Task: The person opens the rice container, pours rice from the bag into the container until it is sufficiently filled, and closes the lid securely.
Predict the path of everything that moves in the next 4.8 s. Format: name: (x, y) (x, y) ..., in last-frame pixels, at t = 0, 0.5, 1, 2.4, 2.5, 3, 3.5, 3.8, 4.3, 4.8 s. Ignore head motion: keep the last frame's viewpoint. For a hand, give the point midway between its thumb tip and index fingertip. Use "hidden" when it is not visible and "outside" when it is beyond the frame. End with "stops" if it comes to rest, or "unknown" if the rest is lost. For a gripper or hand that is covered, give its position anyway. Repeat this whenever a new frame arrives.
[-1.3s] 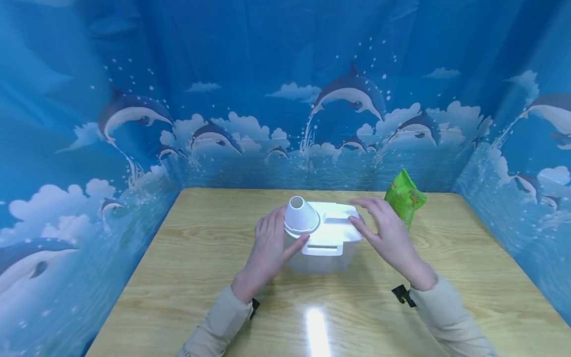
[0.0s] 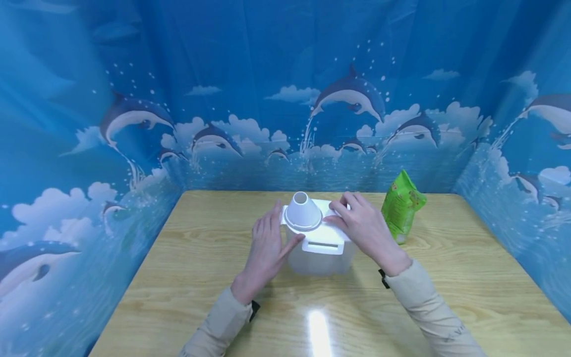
white container lid with spout: (325, 221) (345, 212) (380, 217) (396, 262) (396, 262) (391, 264) (387, 269) stops
right hand: (329, 217) (351, 210) (388, 215) (407, 256) (406, 256) (398, 257) (393, 265) (392, 266) (396, 254) (413, 238)

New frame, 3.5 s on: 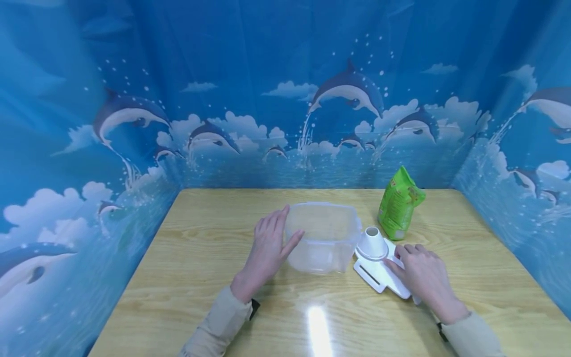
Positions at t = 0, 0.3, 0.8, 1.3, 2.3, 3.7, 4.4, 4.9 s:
green rice bag: (400, 203) (400, 203) (400, 203) (400, 203) (398, 203) (400, 207) (405, 201) (419, 196)
right hand: (392, 261) (391, 263) (395, 250) (412, 234) (400, 212) (398, 216) (406, 209) (419, 200)

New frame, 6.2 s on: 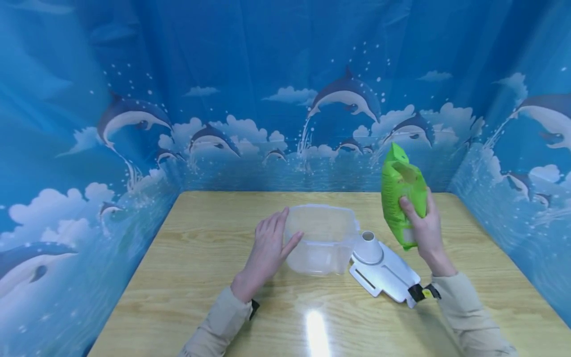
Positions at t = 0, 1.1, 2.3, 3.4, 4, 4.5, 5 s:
green rice bag: (403, 195) (350, 202) (341, 208) (340, 209) stops
right hand: (405, 191) (357, 203) (344, 211) stops

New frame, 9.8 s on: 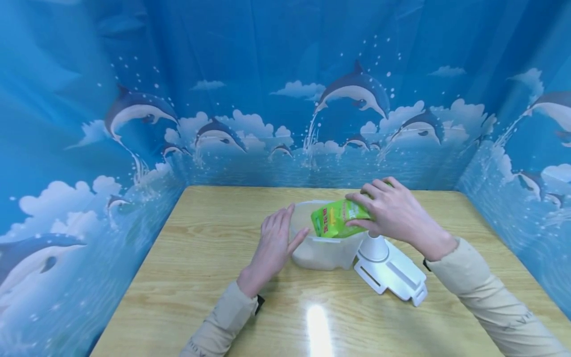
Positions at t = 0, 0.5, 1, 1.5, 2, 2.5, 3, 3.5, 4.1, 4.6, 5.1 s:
green rice bag: (349, 215) (351, 214) (355, 212) (357, 212) (360, 211) (362, 209) (361, 206) (359, 202) (354, 209) stops
right hand: (348, 213) (350, 211) (352, 211) (356, 212) (356, 212) (357, 211) (357, 212) (355, 209) (349, 218) (355, 207) (365, 201)

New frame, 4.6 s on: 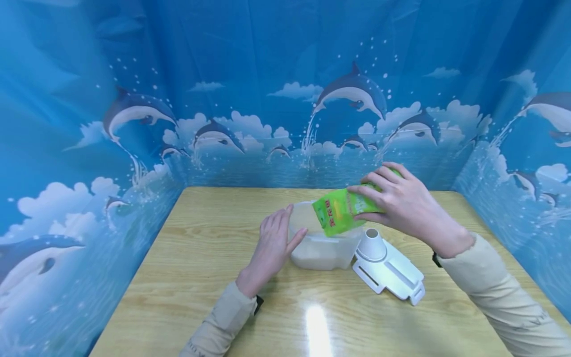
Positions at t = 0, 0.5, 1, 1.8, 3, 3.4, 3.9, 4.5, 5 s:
green rice bag: (354, 205) (353, 206) (353, 210) (366, 206) (417, 205) (416, 220) (412, 224) (413, 226) (417, 225)
right hand: (353, 206) (362, 201) (373, 208) (384, 206) (428, 206) (423, 217) (417, 221) (418, 221) (398, 248)

